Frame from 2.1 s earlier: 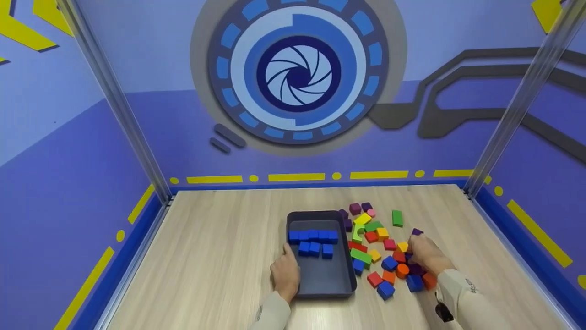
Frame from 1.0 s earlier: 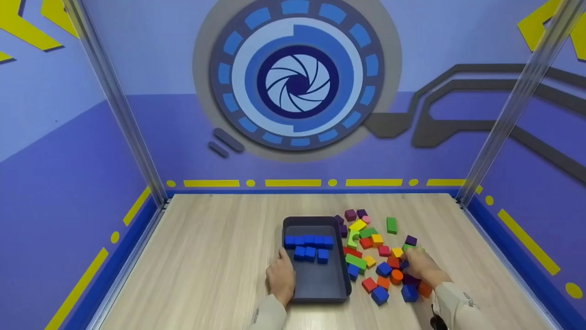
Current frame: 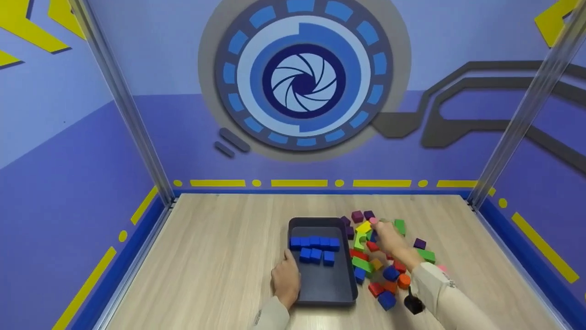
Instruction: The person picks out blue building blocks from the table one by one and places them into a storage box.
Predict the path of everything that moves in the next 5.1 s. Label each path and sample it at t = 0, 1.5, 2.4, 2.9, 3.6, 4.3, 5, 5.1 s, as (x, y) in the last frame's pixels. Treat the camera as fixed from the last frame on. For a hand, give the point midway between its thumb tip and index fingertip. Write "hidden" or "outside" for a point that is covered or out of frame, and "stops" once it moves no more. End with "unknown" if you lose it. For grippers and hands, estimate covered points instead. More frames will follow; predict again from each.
blue cube block: (360, 274) (360, 274) (360, 274) (359, 273) (362, 266) (315, 268) (323, 268) (323, 268)

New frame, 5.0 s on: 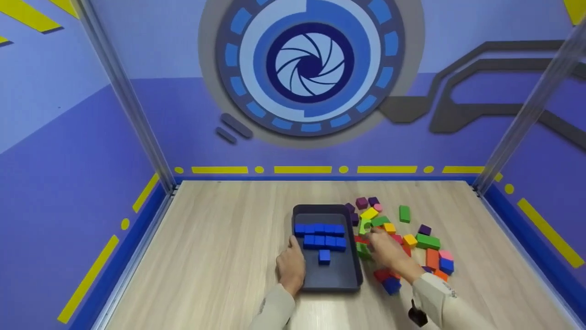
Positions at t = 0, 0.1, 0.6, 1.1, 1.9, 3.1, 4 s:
blue cube block: (394, 259) (394, 259) (392, 260) (374, 239) (346, 256) stops
blue cube block: (391, 285) (391, 285) (391, 285) (391, 285) (391, 285) (393, 287) (392, 271)
left hand: (298, 248) (298, 249) (304, 250) (307, 248) stops
right hand: (369, 249) (382, 251) (394, 261) (375, 242) (349, 257) (398, 295) (395, 274)

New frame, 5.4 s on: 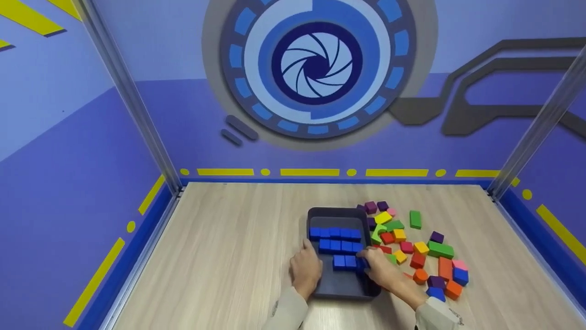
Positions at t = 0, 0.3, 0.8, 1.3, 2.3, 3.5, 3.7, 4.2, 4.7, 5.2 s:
blue cube block: (461, 276) (461, 276) (461, 276) (458, 273) hidden (353, 280) stops
right hand: (364, 266) (361, 265) (396, 248) (461, 279) unknown

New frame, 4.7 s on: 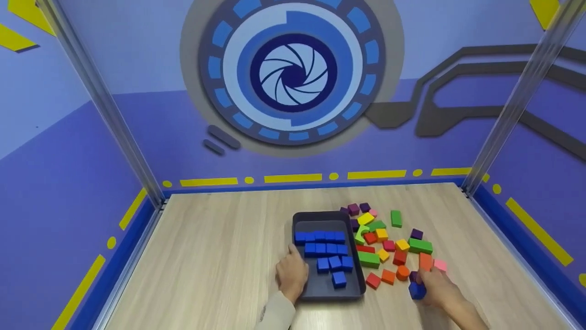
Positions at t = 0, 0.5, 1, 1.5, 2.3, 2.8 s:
blue cube block: (414, 290) (412, 289) (381, 264) (358, 270) (346, 281) (345, 279)

